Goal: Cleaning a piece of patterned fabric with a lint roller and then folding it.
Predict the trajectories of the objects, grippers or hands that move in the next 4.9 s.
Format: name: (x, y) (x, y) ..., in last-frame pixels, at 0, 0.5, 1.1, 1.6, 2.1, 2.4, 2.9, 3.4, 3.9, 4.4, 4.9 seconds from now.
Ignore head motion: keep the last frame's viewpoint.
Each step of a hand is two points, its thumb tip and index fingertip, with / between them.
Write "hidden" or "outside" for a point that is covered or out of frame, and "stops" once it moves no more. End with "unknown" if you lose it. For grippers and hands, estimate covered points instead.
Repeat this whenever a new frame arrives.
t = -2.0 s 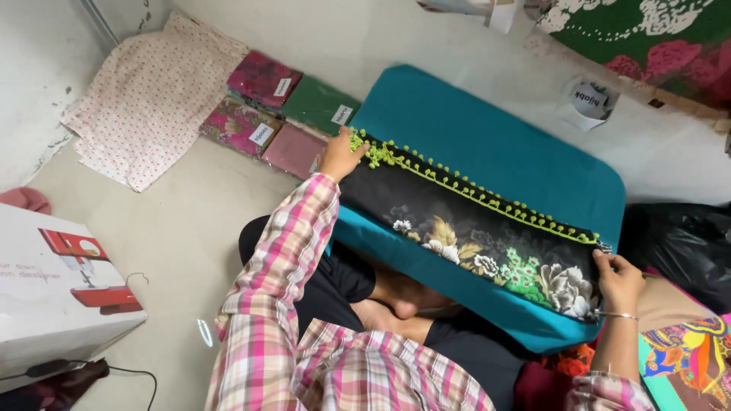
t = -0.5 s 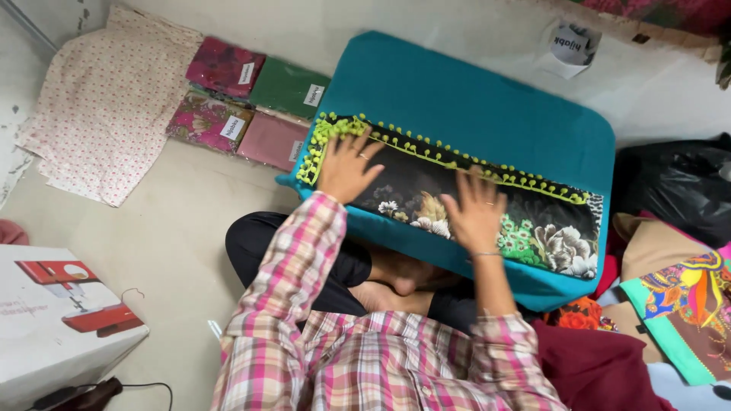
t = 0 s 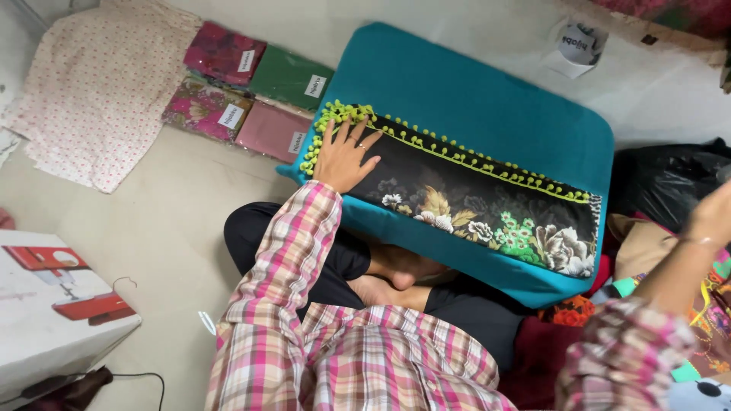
black floral fabric with green pom-pom trim: (453, 196) (451, 196) (453, 197) (460, 197) (450, 187) (451, 186) (452, 190) (456, 190) (459, 191) (449, 193) (437, 182)
white lint roller: hidden hidden (392, 172) (434, 192) (486, 219) (546, 204) (586, 212) outside outside outside outside
left hand: (380, 156)/(380, 132) (372, 150)/(371, 132) (373, 146)/(367, 110) (384, 158)/(380, 124) (384, 159)/(378, 125) (383, 158)/(378, 123) (383, 157)/(378, 125) (381, 156)/(376, 126) (383, 156)/(378, 127) (479, 214)/(491, 187) (457, 148)/(483, 143)

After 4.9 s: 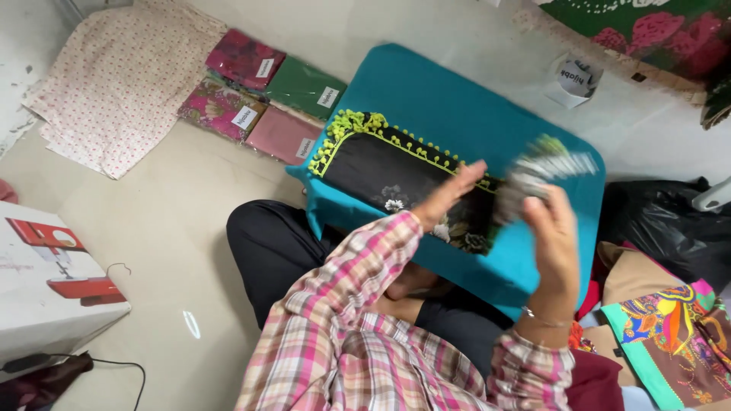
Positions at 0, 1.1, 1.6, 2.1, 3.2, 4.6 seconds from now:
black floral fabric with green pom-pom trim: (440, 192) (392, 160) (394, 169) (532, 69) (446, 205) (448, 203)
left hand: (461, 160)/(485, 159) (344, 155)/(329, 136) (421, 175)/(449, 128) (520, 46)/(525, 5) (440, 182)/(435, 154) (436, 223)/(447, 197)
right hand: (529, 199)/(527, 183) (416, 183)/(438, 156) (444, 186)/(444, 172) (614, 104)/(617, 91) (483, 191)/(486, 186) (494, 194)/(511, 181)

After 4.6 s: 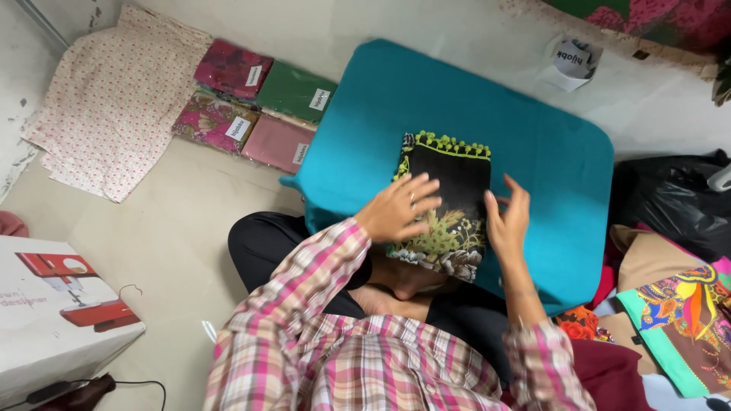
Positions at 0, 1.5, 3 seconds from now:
black floral fabric with green pom-pom trim: (443, 205) (450, 172) (443, 170)
left hand: (432, 227)/(442, 200) (427, 167)/(411, 173) (422, 141)/(400, 143)
right hand: (490, 192)/(507, 177) (491, 173)/(492, 191) (423, 149)/(425, 128)

